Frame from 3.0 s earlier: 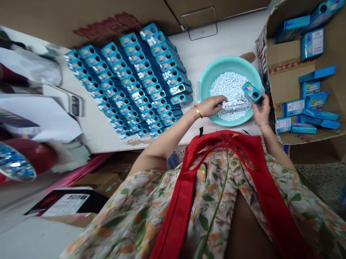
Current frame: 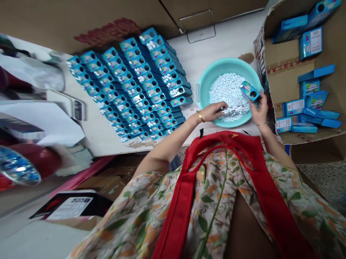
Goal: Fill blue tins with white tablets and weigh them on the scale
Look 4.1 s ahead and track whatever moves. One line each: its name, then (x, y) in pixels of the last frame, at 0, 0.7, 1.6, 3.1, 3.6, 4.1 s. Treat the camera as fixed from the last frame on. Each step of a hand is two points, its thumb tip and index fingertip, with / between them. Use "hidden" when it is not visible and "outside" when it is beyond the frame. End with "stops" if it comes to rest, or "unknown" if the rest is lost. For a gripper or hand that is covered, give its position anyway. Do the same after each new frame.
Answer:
narrow metal scoop: (232, 109) (232, 89) (231, 107) (184, 100) (206, 101) (232, 98)
blue tin: (250, 91) (243, 99) (248, 93) (181, 113) (178, 109) (178, 109)
blue tin: (311, 112) (311, 112) (311, 112) (310, 107) (270, 89) (241, 109)
left hand: (225, 114)/(227, 110) (220, 91)/(222, 90) (223, 111)/(225, 106) (185, 110)/(181, 103) (208, 108)/(204, 107) (233, 110)/(230, 102)
right hand: (249, 103)/(254, 93) (244, 106)/(245, 96) (248, 102)/(252, 92) (305, 103)/(319, 108) (277, 92)/(272, 90) (239, 110)/(240, 101)

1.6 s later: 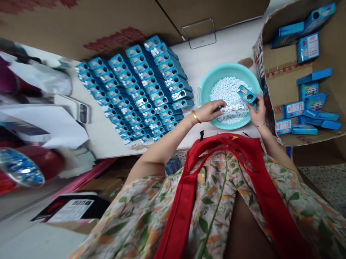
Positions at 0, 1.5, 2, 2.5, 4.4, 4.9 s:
narrow metal scoop: (231, 109) (186, 103) (207, 104) (232, 100) (227, 96) (230, 102)
blue tin: (247, 96) (184, 114) (181, 110) stops
blue tin: (311, 114) (310, 108) (269, 91) (241, 111) hidden (252, 102)
left hand: (224, 113)/(226, 108) (187, 112)/(182, 105) (209, 110)/(204, 110) (233, 112)/(230, 104) (223, 102)/(228, 97) (222, 108)/(225, 100)
right hand: (248, 104)/(252, 95) (305, 105)/(319, 109) (276, 94)/(271, 92) (239, 111)/(240, 103) unknown

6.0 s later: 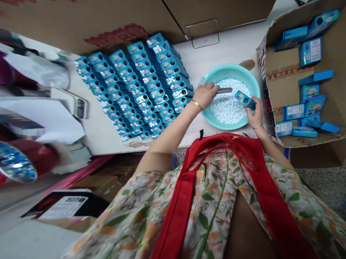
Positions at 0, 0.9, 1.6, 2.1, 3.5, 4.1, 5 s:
narrow metal scoop: (224, 91) (231, 101) (231, 99) (233, 110) (232, 113) (239, 100) (231, 110)
left hand: (217, 93)/(220, 90) (220, 103)/(225, 100) (223, 101)/(226, 101) (225, 113)/(228, 110) (225, 115)/(227, 112) (231, 100)/(231, 101) (224, 114)/(226, 110)

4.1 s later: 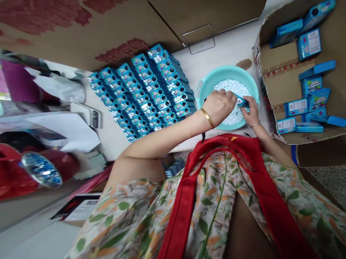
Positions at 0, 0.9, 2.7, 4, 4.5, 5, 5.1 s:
narrow metal scoop: (237, 99) (232, 110) (189, 110) (231, 107) (232, 108) (230, 101) (232, 101)
blue tin: (242, 102) (244, 94) (187, 117) (184, 115) stops
blue tin: (296, 107) (296, 107) (293, 107) hidden (261, 99) (237, 107) (237, 106)
left hand: (229, 100)/(230, 101) (224, 115)/(227, 111) (194, 116)/(187, 109) (227, 110)/(232, 107) (224, 112)/(226, 107) (221, 103)/(224, 101) (223, 102)/(226, 103)
right hand: (240, 106)/(241, 98) (246, 103)/(251, 92) (281, 106)/(302, 99) unknown

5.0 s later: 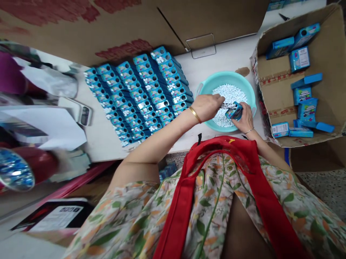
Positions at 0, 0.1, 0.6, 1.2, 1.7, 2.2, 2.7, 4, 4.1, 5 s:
narrow metal scoop: (228, 105) (230, 104) (223, 102) (228, 116) (228, 104) (224, 96) (231, 114) (224, 95) (228, 97) (222, 108)
blue tin: (234, 112) (234, 110) (239, 109) (248, 104) (236, 108) (242, 105) (250, 101) (243, 105) stops
left hand: (219, 106)/(222, 104) (222, 105)/(224, 106) (215, 104)/(220, 104) (219, 117)/(225, 116) (218, 108)/(223, 107) (216, 99)/(221, 98) (226, 119)/(231, 118) (216, 99)/(221, 96) (220, 102)/(224, 100) (212, 111)/(217, 108)
right hand: (232, 118)/(239, 103) (232, 118)/(239, 103) (233, 115)/(247, 99) (240, 110)/(253, 95) (236, 114)/(240, 100) (238, 113)/(247, 97) (239, 108)/(257, 94) (239, 112)/(248, 97) stops

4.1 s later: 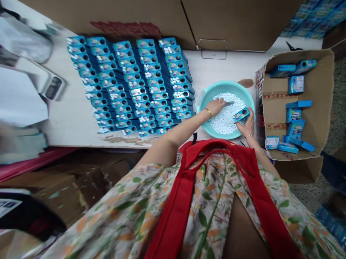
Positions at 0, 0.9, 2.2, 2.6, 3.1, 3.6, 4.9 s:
narrow metal scoop: (229, 104) (222, 113) (217, 105) (220, 120) (226, 119) (223, 113) (222, 113)
blue tin: (242, 115) (241, 114) (237, 115) (244, 114) (248, 112) (231, 116) (236, 114)
left hand: (220, 106)/(224, 105) (212, 114)/(218, 112) (210, 105)/(213, 106) (216, 122)/(219, 122) (219, 123)/(221, 119) (215, 115)/(218, 112) (217, 116)/(219, 114)
right hand: (236, 120)/(248, 108) (236, 120)/(247, 107) (232, 120)/(242, 107) (234, 119)/(249, 107) (237, 119)/(256, 106) (229, 122)/(235, 108) (231, 121)/(241, 107)

